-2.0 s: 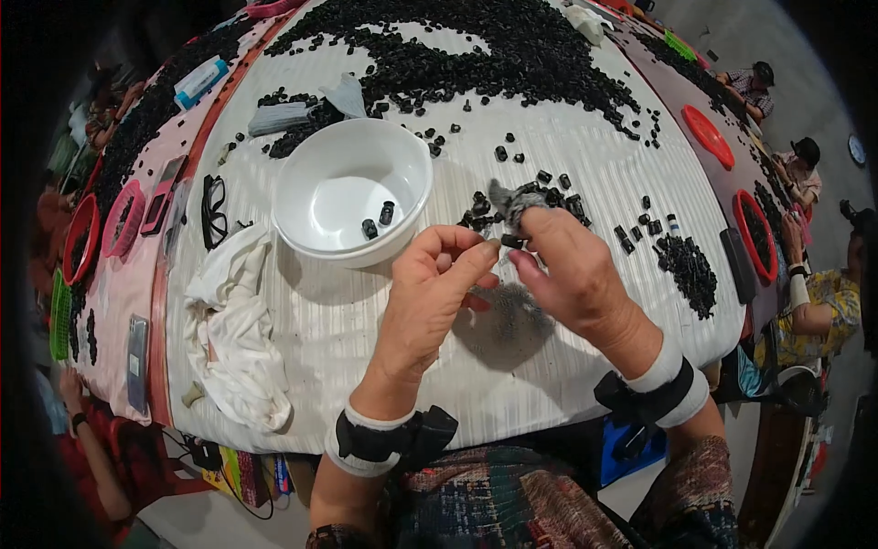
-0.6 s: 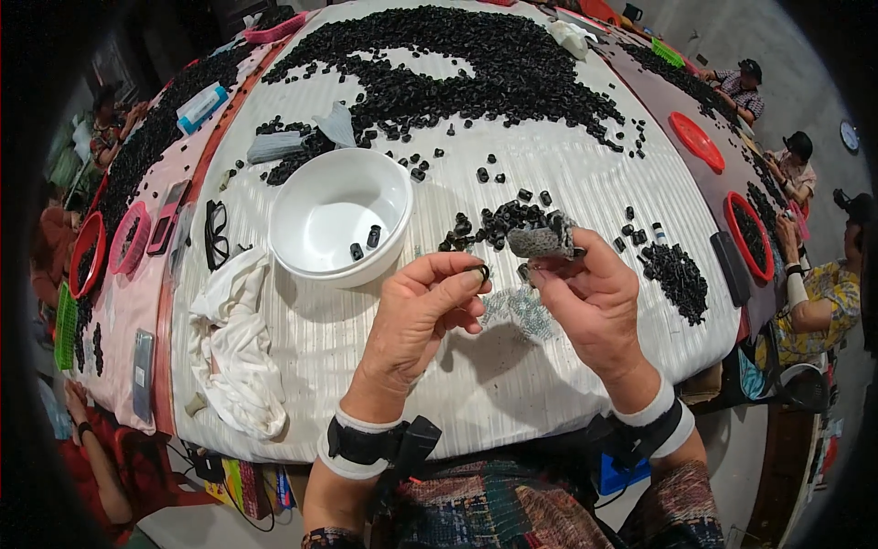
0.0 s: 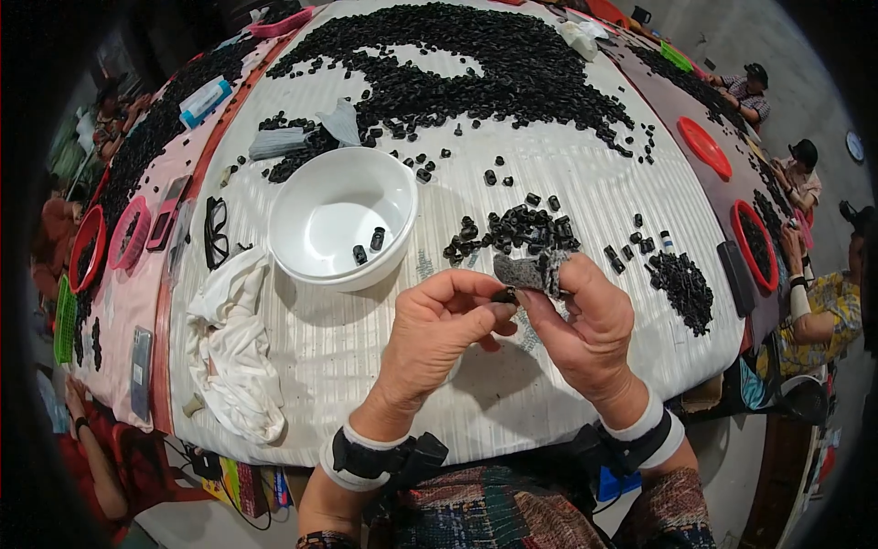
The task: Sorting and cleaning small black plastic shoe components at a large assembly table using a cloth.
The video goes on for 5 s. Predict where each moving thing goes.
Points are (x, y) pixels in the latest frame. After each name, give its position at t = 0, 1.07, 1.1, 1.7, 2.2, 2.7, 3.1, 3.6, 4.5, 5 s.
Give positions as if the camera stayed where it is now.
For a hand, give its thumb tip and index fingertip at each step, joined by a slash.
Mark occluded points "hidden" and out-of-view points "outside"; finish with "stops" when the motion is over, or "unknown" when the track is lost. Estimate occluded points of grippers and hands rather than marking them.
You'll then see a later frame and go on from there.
small grey cloth: (530, 270) (613, 228) (611, 230) (535, 275) (542, 247) (527, 257) (522, 264) (519, 276) (506, 280) (516, 283)
small black plastic component: (503, 296) (486, 278) (485, 278) (485, 278) (492, 284) (502, 292) (501, 294) (505, 295) (500, 311) (508, 312)
left hand: (499, 307)/(498, 287) (489, 290)/(484, 279) (488, 290)/(483, 279) (483, 288)/(476, 276) (496, 295)/(489, 283) (505, 306)/(502, 293) (507, 305)/(503, 294) (505, 304)/(506, 297) (496, 307)/(501, 305) (498, 304)/(503, 308)
right hand: (528, 297)/(535, 281) (605, 260)/(606, 234) (605, 260)/(606, 235) (559, 293)/(544, 278) (547, 277)/(544, 257) (523, 287)/(531, 269) (521, 292)/(529, 278) (535, 301)/(530, 287) (504, 330)/(513, 297) (506, 326)/(525, 303)

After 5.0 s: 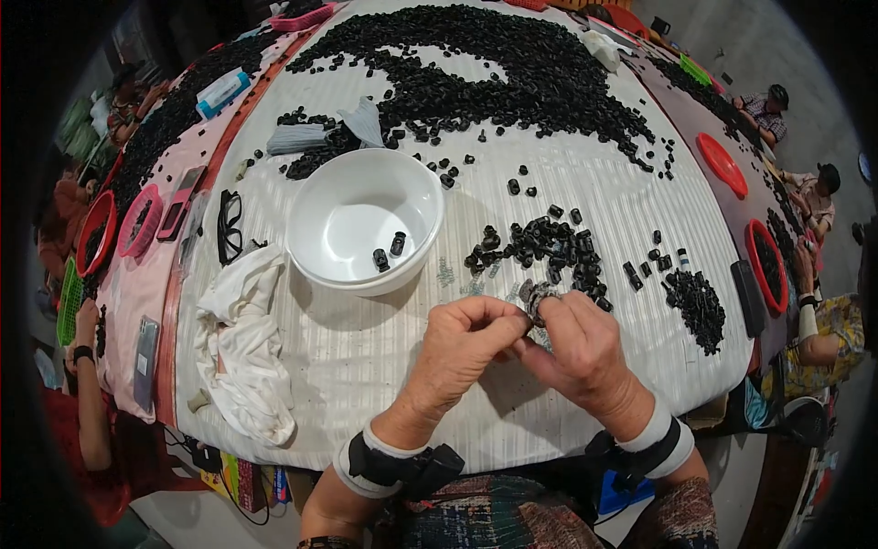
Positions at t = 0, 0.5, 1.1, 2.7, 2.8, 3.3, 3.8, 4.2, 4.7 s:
small grey cloth: (535, 296) (537, 298) (571, 266) (516, 263) (527, 259) (549, 295) (509, 303) (527, 301) (528, 303)
small black plastic component: (528, 327) (524, 321) (517, 296) (360, 221) stops
small black plastic component: hidden hidden hidden (508, 296) (511, 297) (479, 276) (478, 271) (496, 287) (501, 288)
left hand: (516, 316)/(521, 320) (512, 309)/(521, 319) (501, 298)/(508, 299) (500, 288)/(496, 287) (499, 286)/(497, 285) (465, 265)/(473, 251) (475, 276)/(476, 265) (494, 293)/(492, 280) (501, 298)/(499, 283)
right hand: (523, 339)/(544, 317) (522, 330)/(543, 316) (557, 320)/(580, 292) (523, 320)/(522, 283) (530, 319)/(532, 281) (570, 320)/(560, 305) (530, 333)/(523, 308) (546, 328)/(536, 308) (547, 326)/(535, 302)

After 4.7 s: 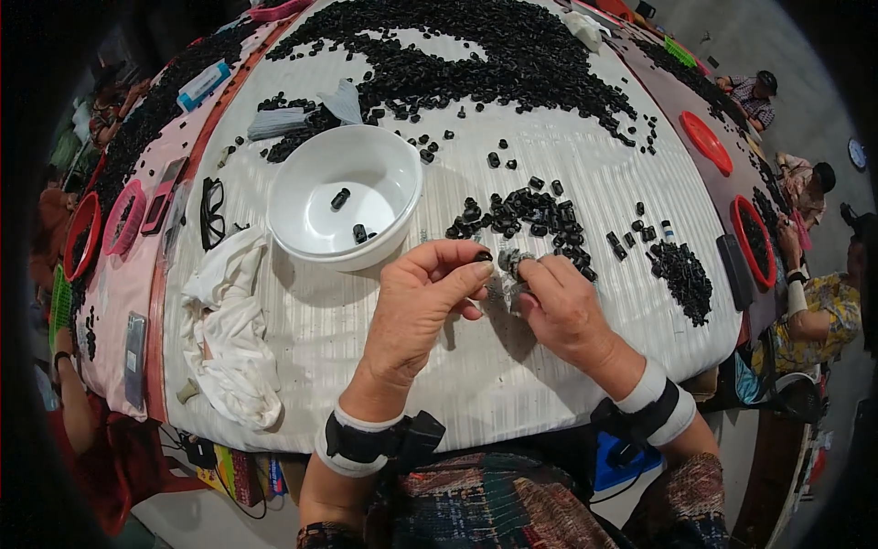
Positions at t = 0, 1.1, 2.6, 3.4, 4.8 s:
small grey cloth: (512, 274) (512, 261) (527, 253) (527, 260) (514, 226)
small black plastic component: (483, 258) (505, 292) (509, 281) (508, 278) (477, 253)
left hand: (483, 268)/(481, 253) (514, 304)/(503, 297) (511, 292)/(510, 278) (503, 284)/(502, 272) (478, 261)/(473, 253)
right hand: (531, 298)/(518, 274) (530, 305)/(523, 275) (526, 279)/(533, 262) (543, 280)/(538, 262) (534, 247)/(522, 231)

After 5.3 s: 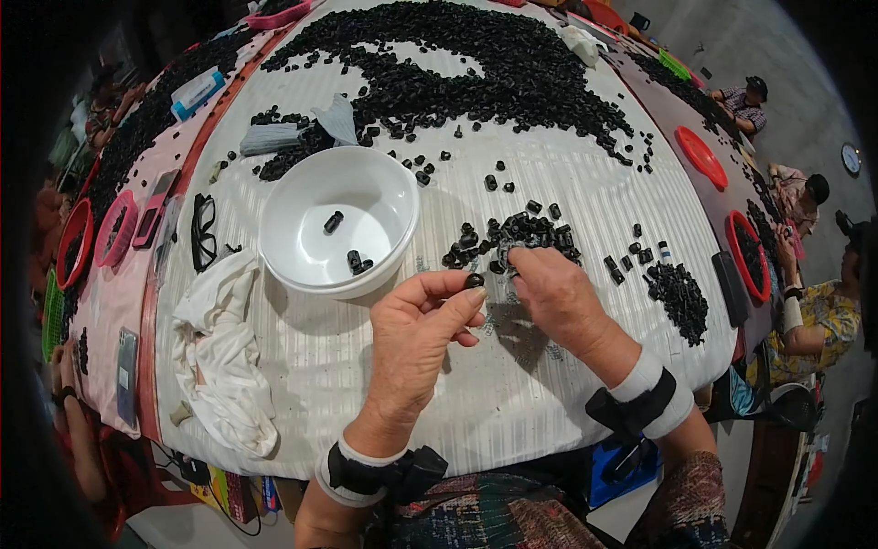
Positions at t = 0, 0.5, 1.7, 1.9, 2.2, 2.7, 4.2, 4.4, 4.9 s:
small grey cloth: (508, 258) (533, 247) (504, 286) (513, 272) (505, 286) (521, 288) (518, 301) (511, 309) (518, 304)
small black plastic component: (475, 281) (490, 288) (497, 310) (499, 309) (503, 324) (508, 317) (511, 333) (505, 332) (512, 333)
left hand: (475, 292)/(469, 279) (488, 299)/(485, 285) (492, 315)/(495, 309) (491, 313)/(494, 309) (494, 317)/(497, 313) (494, 305)/(502, 312) (503, 324)/(507, 330) stops
right hand: (526, 278)/(519, 265) (538, 275)/(534, 257) (516, 321)/(516, 298) (505, 333)/(522, 287) (498, 344)/(511, 306) (511, 331)/(526, 300) (514, 338)/(527, 323) (509, 341)/(521, 330) (508, 341)/(528, 327)

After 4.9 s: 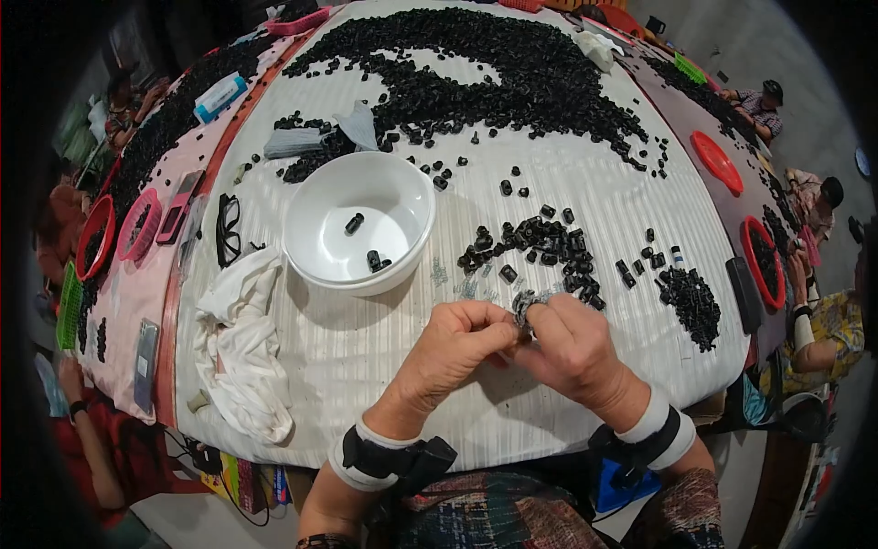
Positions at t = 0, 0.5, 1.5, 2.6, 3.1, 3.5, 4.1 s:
small grey cloth: (528, 303) (511, 244) (546, 212) (541, 235) (539, 247) (548, 241) (538, 268)
small black plastic component: (523, 332) (410, 227) (387, 206) stops
small black plastic component: hidden hidden (508, 247) (533, 263) (530, 271) (537, 272) (525, 284)
left hand: (512, 328)/(519, 332) (397, 236)/(420, 232) (485, 230)/(498, 231) (524, 272)/(526, 259) (527, 279)/(526, 266) (528, 283)/(532, 270) (521, 290)/(522, 274)
right hand: (518, 340)/(537, 326) (518, 279)/(519, 259) (545, 260)/(549, 227) (565, 265)/(561, 244) (566, 277)/(556, 256) (562, 273)/(561, 255) (553, 291)/(550, 275)

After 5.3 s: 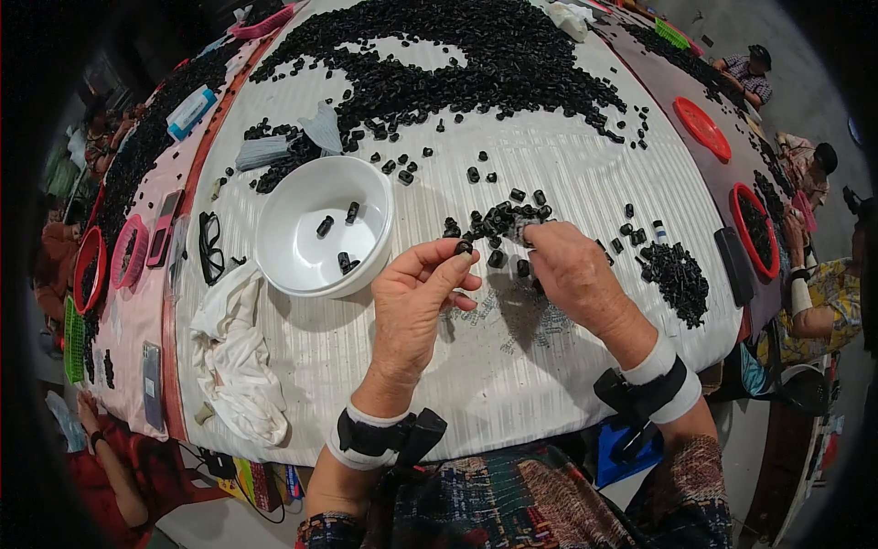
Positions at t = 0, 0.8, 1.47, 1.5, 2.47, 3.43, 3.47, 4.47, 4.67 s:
small grey cloth: (524, 233) (480, 234) hidden hidden (503, 229) (490, 252) (489, 251) (504, 270) (505, 254)
small black plastic component: (464, 248) (450, 240) (463, 249) (466, 249) (487, 264) (490, 288) (490, 289) (500, 299) (502, 295)
left hand: (461, 257)/(461, 244) (447, 250)/(449, 239) (460, 258)/(460, 245) (461, 259)/(462, 246) (484, 279)/(482, 264) (479, 283)/(485, 278) (479, 283)/(485, 279) (491, 291)/(499, 292) (491, 288)/(498, 287)
right hand: (541, 252)/(529, 240) (505, 249)/(492, 240) (490, 261)/(483, 249) (492, 261)/(484, 250) (499, 254)/(506, 233) (485, 306)/(495, 267) (486, 305)/(496, 269) (501, 302)/(514, 291) (501, 302)/(519, 281)

